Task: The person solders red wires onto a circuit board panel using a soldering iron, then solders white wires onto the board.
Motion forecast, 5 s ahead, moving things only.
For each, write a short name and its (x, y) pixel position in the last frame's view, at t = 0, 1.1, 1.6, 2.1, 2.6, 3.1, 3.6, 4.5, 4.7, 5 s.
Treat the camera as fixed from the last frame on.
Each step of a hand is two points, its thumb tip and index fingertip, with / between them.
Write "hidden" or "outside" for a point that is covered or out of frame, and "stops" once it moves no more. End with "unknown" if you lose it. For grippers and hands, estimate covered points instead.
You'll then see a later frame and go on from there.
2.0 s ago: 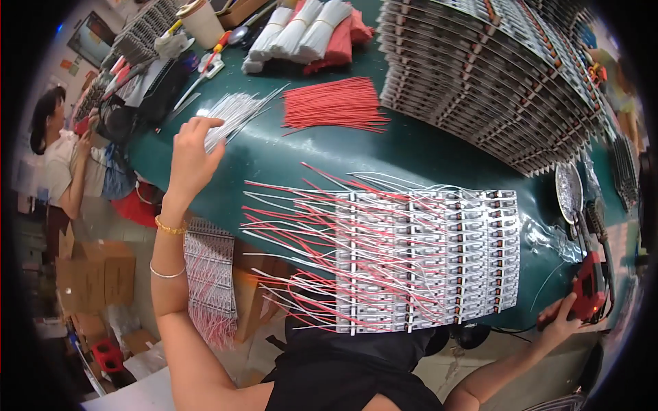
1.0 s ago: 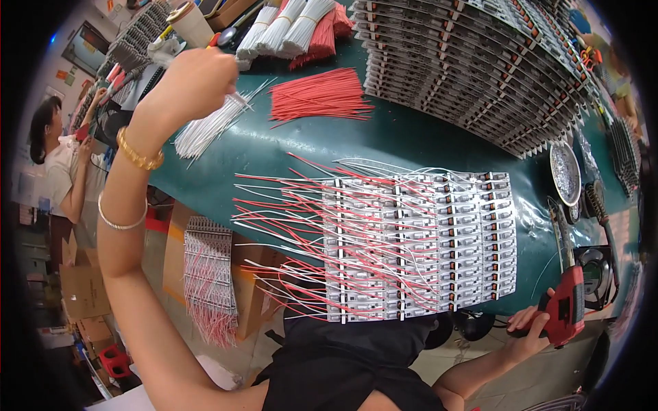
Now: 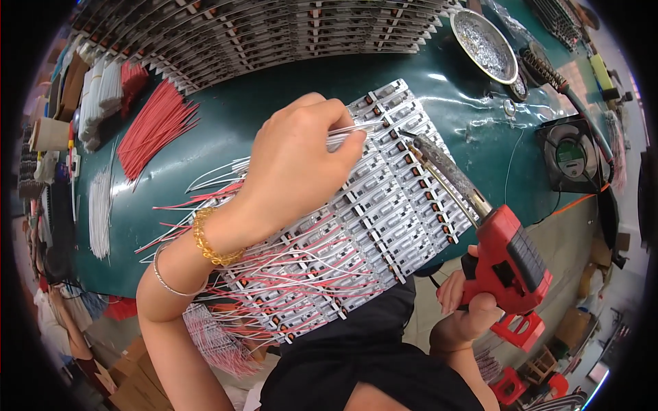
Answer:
red soldering gun: (498, 245) (493, 245) (500, 260) (482, 260) (495, 263) (491, 263) (492, 269) (494, 274) (485, 272) (496, 277)
small bunch of white wires: (344, 132) (362, 137) (365, 155) (366, 154) (363, 152) (370, 160) (374, 165) (380, 174) stops
left hand: (356, 138)/(339, 135) (357, 139)/(343, 141) (363, 157)/(357, 157) (362, 156)/(357, 156) (362, 154)/(355, 154) (367, 165)/(359, 159) unknown
right hand: (488, 303)/(470, 242) (482, 291)/(467, 257) (497, 313)/(469, 259) (447, 304)/(452, 272) (473, 313)/(469, 265) (474, 318)/(460, 270) (470, 320)/(464, 270) (482, 324)/(462, 275) (458, 322)/(459, 281) (472, 332)/(468, 281)

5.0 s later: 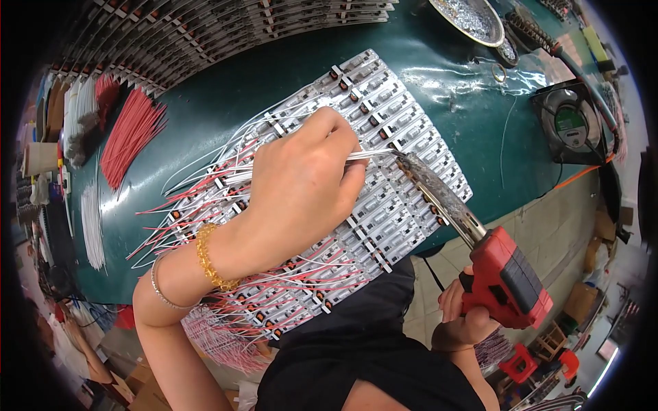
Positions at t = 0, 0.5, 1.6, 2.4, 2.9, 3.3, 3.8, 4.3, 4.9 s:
red soldering gun: (498, 261) (510, 270) (493, 271) (504, 277) (484, 272) (502, 281) (505, 288) (505, 287) (500, 287)
small bunch of white wires: (360, 155) (365, 142) (370, 165) (377, 171) (377, 179) (378, 178) (383, 194) (385, 188) (383, 196)
left hand: (354, 161)/(346, 156) (347, 158)/(341, 151) (361, 170)/(353, 168) (358, 176)/(360, 170) (367, 182)/(362, 178) (368, 182)/(362, 178) (379, 196)/(375, 193) (377, 195)/(381, 187) (378, 196)/(373, 196)
right hand: (472, 323)/(467, 265) (494, 323)/(474, 263) (468, 325)/(460, 269) (487, 331)/(472, 267) (454, 327)/(460, 279) (483, 336)/(465, 274) (489, 341)/(475, 277) (488, 339)/(476, 275) (484, 343)/(466, 287)

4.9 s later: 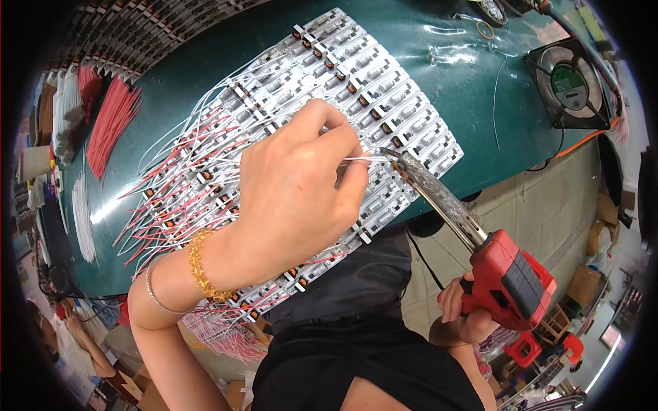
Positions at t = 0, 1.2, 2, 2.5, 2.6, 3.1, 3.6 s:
red soldering gun: (501, 263) (500, 269) (498, 273) (500, 275) (501, 276) (499, 275) (489, 271)
small bunch of white wires: (357, 158) (358, 158) (371, 160) (370, 159) (370, 159) (370, 157) (367, 153)
left hand: (351, 158)/(345, 158) (355, 153)/(345, 154) (364, 167)/(353, 162) (362, 163)/(353, 160) unknown

